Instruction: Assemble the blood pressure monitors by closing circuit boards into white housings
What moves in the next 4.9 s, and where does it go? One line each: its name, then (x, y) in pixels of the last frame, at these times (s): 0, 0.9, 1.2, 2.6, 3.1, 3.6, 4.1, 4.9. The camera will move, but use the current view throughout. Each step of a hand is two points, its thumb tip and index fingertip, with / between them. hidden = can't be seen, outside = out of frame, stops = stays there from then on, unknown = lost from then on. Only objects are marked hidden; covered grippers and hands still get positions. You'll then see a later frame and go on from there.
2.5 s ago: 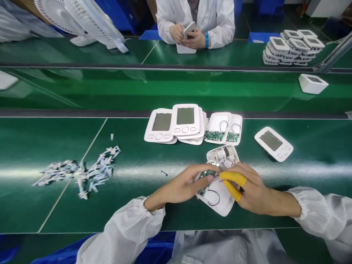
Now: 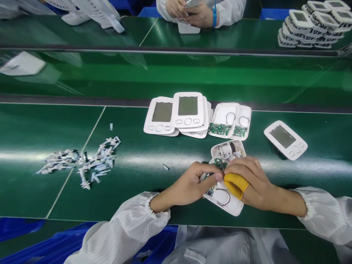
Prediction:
white front cover with screen and circuit board: (223, 191) (223, 192) (224, 191) (225, 181) (224, 170) (224, 184) (227, 180) (225, 180)
right hand: (230, 181)/(226, 183) (228, 177)/(228, 181) (236, 176)/(232, 185) (238, 176)/(228, 183) unknown

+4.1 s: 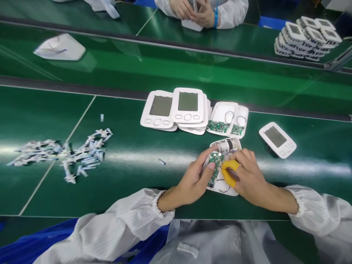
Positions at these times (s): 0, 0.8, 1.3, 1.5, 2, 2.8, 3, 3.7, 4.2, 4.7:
left hand: (214, 163)/(217, 148) (212, 166)/(216, 149) (213, 167)/(215, 148) (211, 168)/(214, 149) (211, 169)/(213, 149) (210, 168)/(212, 150) (211, 168)/(212, 149) (217, 172)/(224, 173) stops
right hand: (225, 166)/(225, 172) (227, 169)/(227, 175) (230, 172)/(226, 177) (228, 172)/(223, 175) (228, 174)/(222, 172) (227, 170)/(222, 170) (225, 168)/(223, 170) (230, 170)/(226, 165) stops

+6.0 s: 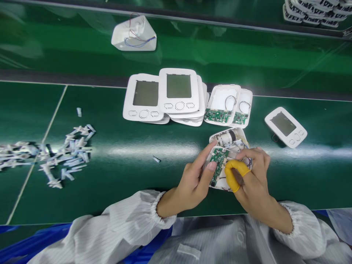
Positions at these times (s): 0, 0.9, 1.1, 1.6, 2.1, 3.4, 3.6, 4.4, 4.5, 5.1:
white front cover with screen and circuit board: (225, 170) (222, 167) (220, 163) (265, 149) (261, 155) (236, 159) (234, 161) (240, 156) (239, 155) (235, 153)
right hand: (232, 169)/(231, 173) (233, 166)/(231, 166) (261, 163)/(265, 151) (269, 190)/(251, 121) (252, 181)/(268, 106) (236, 178)/(229, 135) (235, 179)/(226, 139) (236, 179)/(237, 133) (236, 178)/(235, 132) (235, 181)/(226, 135)

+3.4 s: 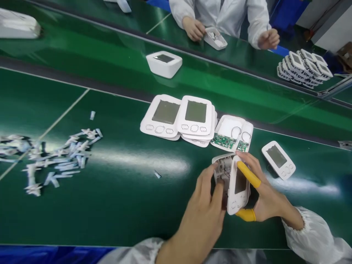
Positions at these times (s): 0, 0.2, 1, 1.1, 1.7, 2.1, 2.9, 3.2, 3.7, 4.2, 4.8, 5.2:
white front cover with screen and circuit board: (239, 185) (236, 187) (243, 182) (242, 182) (238, 179) (238, 178) (238, 178) (238, 178) (238, 178) (237, 179) (234, 180) (231, 179)
left hand: (214, 199)/(225, 183) (215, 204)/(225, 173) (221, 184)/(225, 187) (224, 181)/(228, 185) (227, 189)/(234, 185) (222, 188)/(231, 191) (218, 190)/(230, 193) (219, 190)/(230, 193) (218, 185)/(228, 189) (215, 188)/(225, 195) (219, 191)/(227, 190) (223, 194)/(213, 173)
right hand: (235, 204)/(237, 163) (234, 205)/(234, 166) (236, 205)/(244, 162) (236, 205)/(243, 161) (234, 207)/(233, 162) (232, 207)/(234, 161) (234, 201)/(227, 175) (234, 201)/(229, 174) (232, 205)/(233, 169) (235, 200)/(226, 183) (235, 198)/(220, 184) (231, 202)/(234, 165)

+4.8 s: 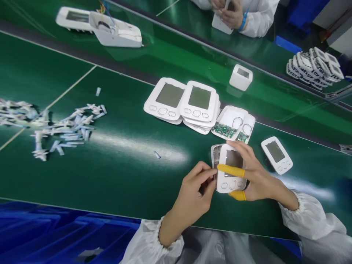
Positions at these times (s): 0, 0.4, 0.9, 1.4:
white front cover with screen and circuit board: (231, 169) (228, 167) (221, 168) (238, 194)
white base housing with pump and wires: (221, 165) (223, 173) (217, 171) (243, 168)
left hand: (214, 177)/(223, 177) (218, 181)/(210, 160) (208, 178)/(200, 161) unknown
right hand: (230, 186)/(216, 169) (225, 188)/(233, 152) (236, 186)/(245, 158) (248, 208)/(302, 193)

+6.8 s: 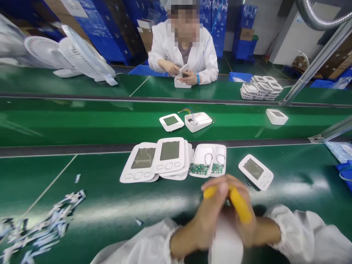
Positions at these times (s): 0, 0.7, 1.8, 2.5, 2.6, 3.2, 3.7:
white front cover with screen and circuit board: (212, 246) (219, 259) outside (207, 232) (218, 228) (247, 200) (260, 183)
white base housing with pump and wires: (227, 238) (232, 249) outside (214, 209) (226, 206) (247, 177) (257, 164)
left hand: (225, 178)/(240, 189) (227, 197)/(247, 196) (214, 247)/(208, 220) (176, 220)/(178, 188) (192, 215)/(195, 171) (231, 203)/(205, 148) (265, 185)/(229, 142)

